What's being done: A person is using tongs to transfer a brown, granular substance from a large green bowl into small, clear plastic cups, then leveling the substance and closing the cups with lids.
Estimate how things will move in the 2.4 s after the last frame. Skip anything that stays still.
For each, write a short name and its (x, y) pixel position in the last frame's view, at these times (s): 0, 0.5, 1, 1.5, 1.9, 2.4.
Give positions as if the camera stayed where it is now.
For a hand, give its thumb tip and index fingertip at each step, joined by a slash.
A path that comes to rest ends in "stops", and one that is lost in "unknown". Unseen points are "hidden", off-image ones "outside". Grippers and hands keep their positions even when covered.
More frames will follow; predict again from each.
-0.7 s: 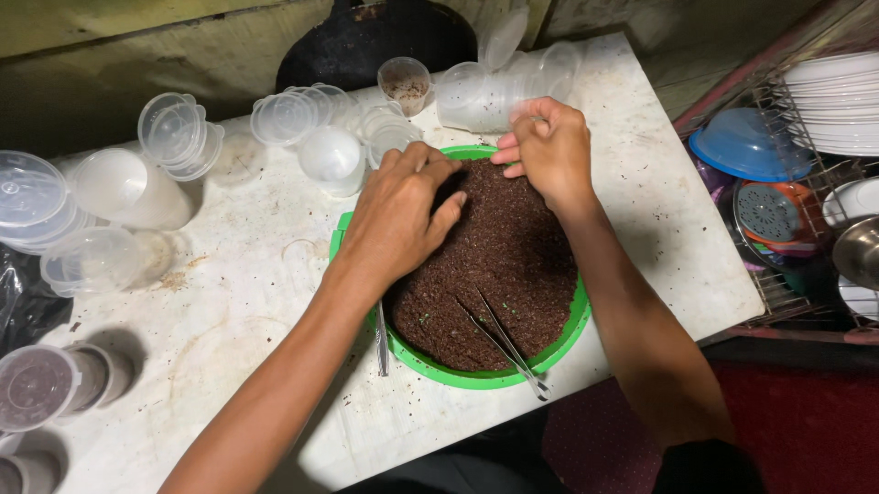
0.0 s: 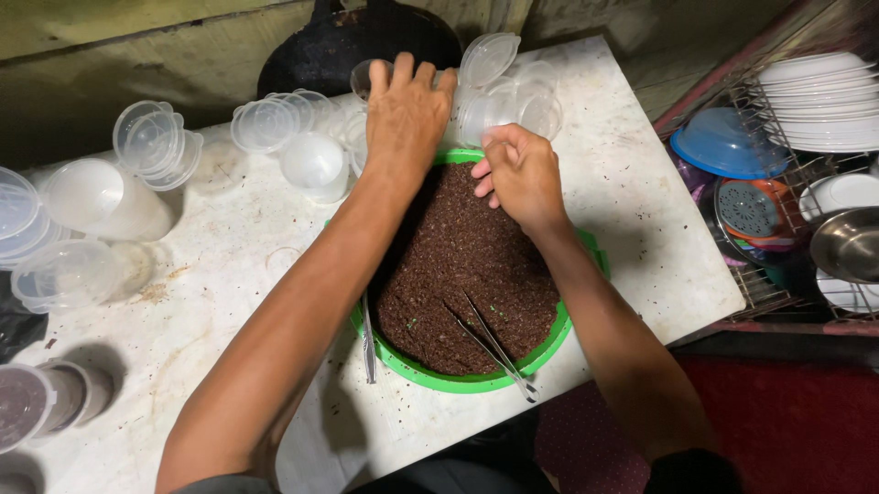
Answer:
stack of clear plastic cups with hinged lids: (481, 107) (496, 92) (466, 97) (454, 94) (448, 85) (446, 91)
left hand: (431, 99)/(445, 78) (454, 143)/(456, 81) (391, 88)/(410, 58) (393, 95)/(397, 48) (393, 118)/(385, 55) (435, 163)/(430, 109)
right hand: (487, 140)/(478, 142) (489, 132)/(485, 140) (483, 132)/(481, 122) (467, 138)/(460, 106) (460, 128)/(458, 110) (459, 120)/(453, 121)

